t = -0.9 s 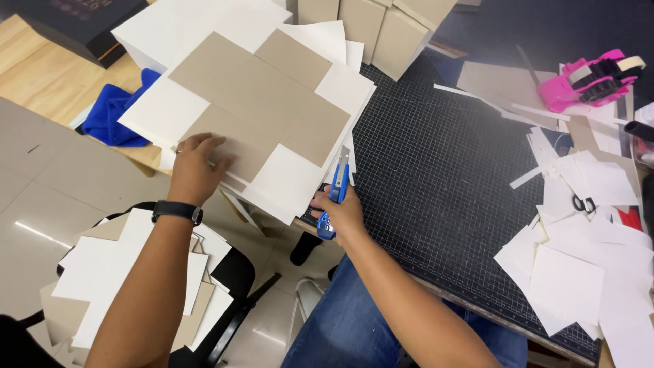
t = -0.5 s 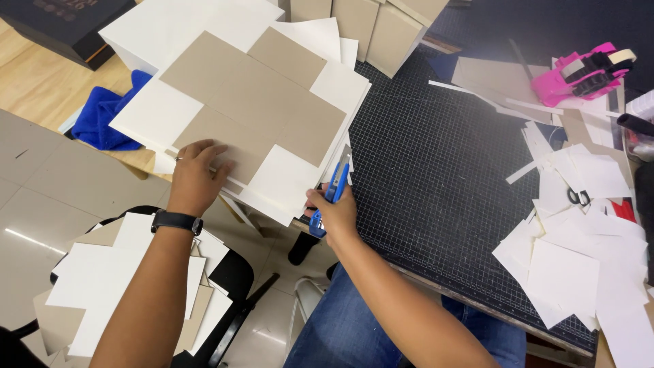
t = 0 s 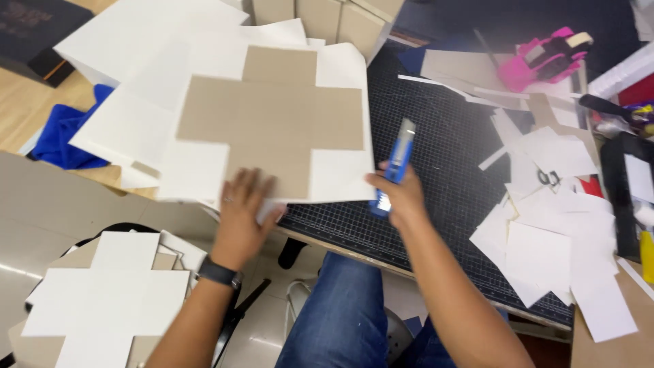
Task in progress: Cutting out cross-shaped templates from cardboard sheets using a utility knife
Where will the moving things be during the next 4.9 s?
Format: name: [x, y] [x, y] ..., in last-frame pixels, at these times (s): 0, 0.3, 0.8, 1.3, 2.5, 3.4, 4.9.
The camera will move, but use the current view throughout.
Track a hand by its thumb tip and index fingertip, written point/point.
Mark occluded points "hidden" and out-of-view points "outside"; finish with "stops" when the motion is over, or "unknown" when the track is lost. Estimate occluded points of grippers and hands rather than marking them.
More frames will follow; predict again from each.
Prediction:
blue utility knife: [395, 167] [492, 220] [515, 229] [445, 198] [434, 199] [445, 239] [418, 209]
white sheet with brown cardboard cross: [274, 114] [359, 180] [382, 147] [382, 148] [381, 147] [381, 147] [402, 144]
left hand: [283, 208]/[273, 177] [379, 246]/[377, 216] [402, 202]/[401, 176] [415, 195]/[412, 178] [416, 195]/[411, 178] [415, 195]/[410, 177] [383, 185]/[380, 175]
right hand: [365, 179]/[385, 168] [462, 222]/[479, 218] [489, 234]/[505, 229] [443, 214]/[453, 187] [437, 214]/[436, 193] [446, 259]/[444, 234] [420, 224]/[419, 197]

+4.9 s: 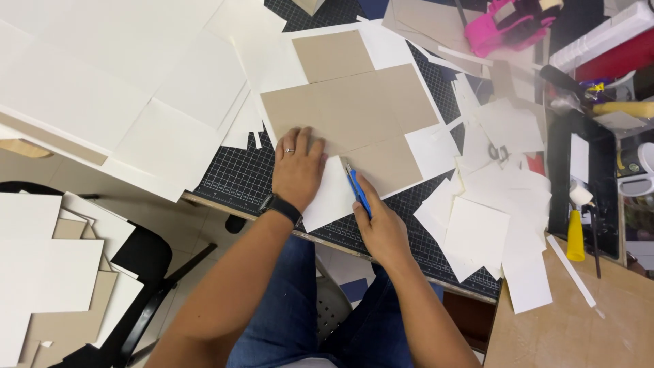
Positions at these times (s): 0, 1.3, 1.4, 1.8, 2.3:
blue utility knife: [357, 188] [353, 187] [355, 193] [362, 208] [373, 230]
right hand: [357, 206]/[359, 174] [358, 209]/[357, 182] [360, 216]/[360, 187] [369, 235]/[367, 204] [377, 255]/[376, 222]

